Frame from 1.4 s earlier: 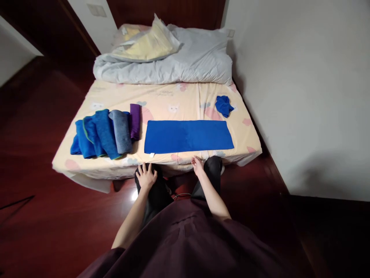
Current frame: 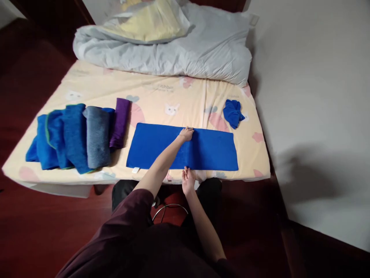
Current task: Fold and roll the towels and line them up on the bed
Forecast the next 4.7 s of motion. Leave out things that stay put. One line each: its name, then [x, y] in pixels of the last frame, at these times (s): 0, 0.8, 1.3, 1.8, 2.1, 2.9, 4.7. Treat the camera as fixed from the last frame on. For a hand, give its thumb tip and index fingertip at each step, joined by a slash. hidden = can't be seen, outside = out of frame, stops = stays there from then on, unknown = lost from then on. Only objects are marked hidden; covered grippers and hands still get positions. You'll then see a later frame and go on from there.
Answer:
blue towel: [185, 148] [185, 148] [192, 151] [191, 164] [187, 164] [162, 230] [172, 153]
left hand: [191, 136]/[195, 132] [193, 127]/[193, 125] [191, 123]/[193, 120] [179, 114]/[177, 113] [138, 107]/[139, 101] [55, 206]/[78, 160] [148, 174]/[146, 172]
right hand: [189, 169]/[187, 169] [189, 170]/[188, 168] [199, 175]/[197, 176] [233, 171]/[229, 166] [255, 156]/[255, 146] [255, 198]/[256, 175] [191, 174]/[198, 172]

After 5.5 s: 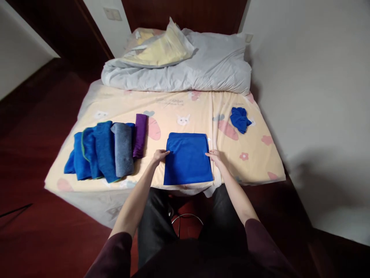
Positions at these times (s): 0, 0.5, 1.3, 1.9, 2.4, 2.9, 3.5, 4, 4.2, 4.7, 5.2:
left hand: [173, 151]/[170, 153] [172, 136]/[172, 138] [172, 135]/[172, 134] [179, 138]/[177, 131] [181, 150]/[177, 141] [173, 172]/[169, 161] [163, 182]/[164, 173] [166, 179]/[165, 171] [164, 181]/[166, 172] [162, 189]/[166, 183] [168, 178]/[167, 176]
right hand: [204, 154]/[209, 152] [203, 138]/[204, 139] [203, 137]/[204, 136] [194, 140]/[194, 133] [197, 149]/[198, 142] [201, 169]/[203, 159] [213, 180]/[211, 174] [211, 178]/[209, 170] [211, 178]/[210, 171] [210, 185]/[206, 180] [207, 179]/[204, 176]

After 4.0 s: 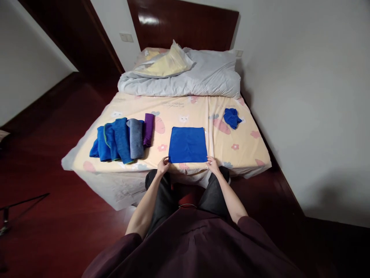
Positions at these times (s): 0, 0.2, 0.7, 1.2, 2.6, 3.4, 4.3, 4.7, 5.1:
blue towel: [188, 145] [188, 145] [187, 152] [187, 150] [187, 149] [187, 149] [187, 151] stops
left hand: [170, 163]/[169, 157] [168, 165]/[170, 159] [166, 171]/[169, 167] [171, 162]/[171, 161] [168, 160]/[167, 161] [173, 166]/[176, 158] [170, 162]/[171, 160] [168, 159]/[167, 161] [168, 161]/[166, 161]
right hand: [207, 163]/[206, 157] [207, 163]/[206, 158] [207, 169]/[203, 165] [204, 163]/[201, 161] [204, 158]/[205, 161] [199, 165]/[197, 160] [202, 161]/[202, 160] [204, 158]/[206, 162] [203, 158]/[208, 163]

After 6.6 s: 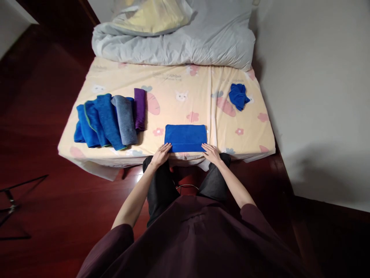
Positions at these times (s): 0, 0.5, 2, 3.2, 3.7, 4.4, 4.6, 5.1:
blue towel: [186, 138] [185, 139] [185, 142] stops
left hand: [168, 154]/[173, 146] [165, 152]/[172, 146] [165, 146]/[164, 142] [166, 154]/[168, 149] [166, 146]/[166, 147] [165, 144]/[165, 147] [166, 144]/[164, 145] [171, 152]/[172, 154]
right hand: [204, 152]/[200, 146] [208, 150]/[200, 146] [205, 144]/[205, 140] [205, 150]/[202, 146] [203, 143]/[204, 143] [203, 141]/[204, 142] [205, 141]/[205, 138] [200, 151]/[197, 143]

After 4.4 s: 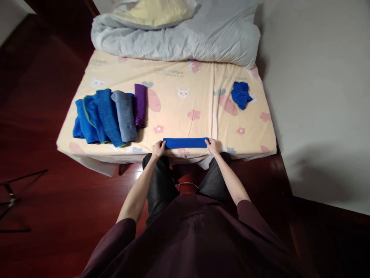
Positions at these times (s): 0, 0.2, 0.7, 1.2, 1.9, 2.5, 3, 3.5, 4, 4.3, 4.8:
blue towel: [186, 143] [186, 143] [185, 142] [186, 141] [173, 127] [147, 117] [148, 117] [148, 117] [148, 115] [148, 115] [153, 111]
left hand: [166, 141]/[165, 145] [166, 142]/[164, 143] [172, 150]/[172, 152] [171, 134]/[170, 134] [163, 131]/[158, 120] [155, 133]/[148, 128] [156, 134]/[148, 128] [157, 134]/[144, 126] [158, 147]/[150, 138] [163, 144]/[164, 138] [160, 117]/[160, 110]
right hand: [204, 139]/[205, 141] [206, 140]/[206, 136] [201, 149]/[198, 141] [199, 151]/[198, 141] [159, 122]/[165, 120] [119, 112]/[130, 114] [123, 116]/[134, 113] [122, 116]/[134, 108] [152, 142]/[161, 128] [188, 163]/[186, 161] [235, 142]/[233, 141]

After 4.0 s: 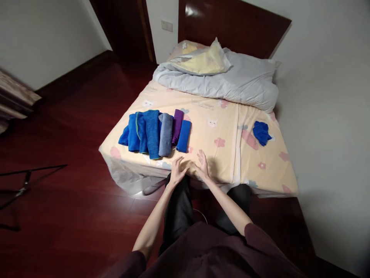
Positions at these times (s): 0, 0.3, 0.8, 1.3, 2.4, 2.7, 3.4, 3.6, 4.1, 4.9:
blue towel: [184, 136] [184, 136] [190, 134] [185, 131] [190, 140] stops
blue towel: [261, 133] [261, 133] [261, 133] [261, 133] [241, 182] [242, 188] [218, 207] [210, 208] [205, 211] [199, 204]
left hand: [189, 167]/[184, 157] [192, 165]/[194, 160] [191, 139]/[192, 134] [182, 135]/[184, 129] [247, 213]/[251, 211] [249, 223]/[253, 221] [193, 197]/[200, 188] [181, 199]/[191, 188] [164, 192]/[167, 186] [144, 198]/[143, 194]
right hand: [191, 162]/[198, 151] [216, 189]/[214, 187] [260, 176]/[257, 174] [258, 147]/[259, 142] [253, 213]/[250, 211] [253, 223]/[247, 220] [262, 227]/[257, 228] [267, 230]/[261, 233] [273, 272]/[275, 263] [302, 228]/[293, 222]

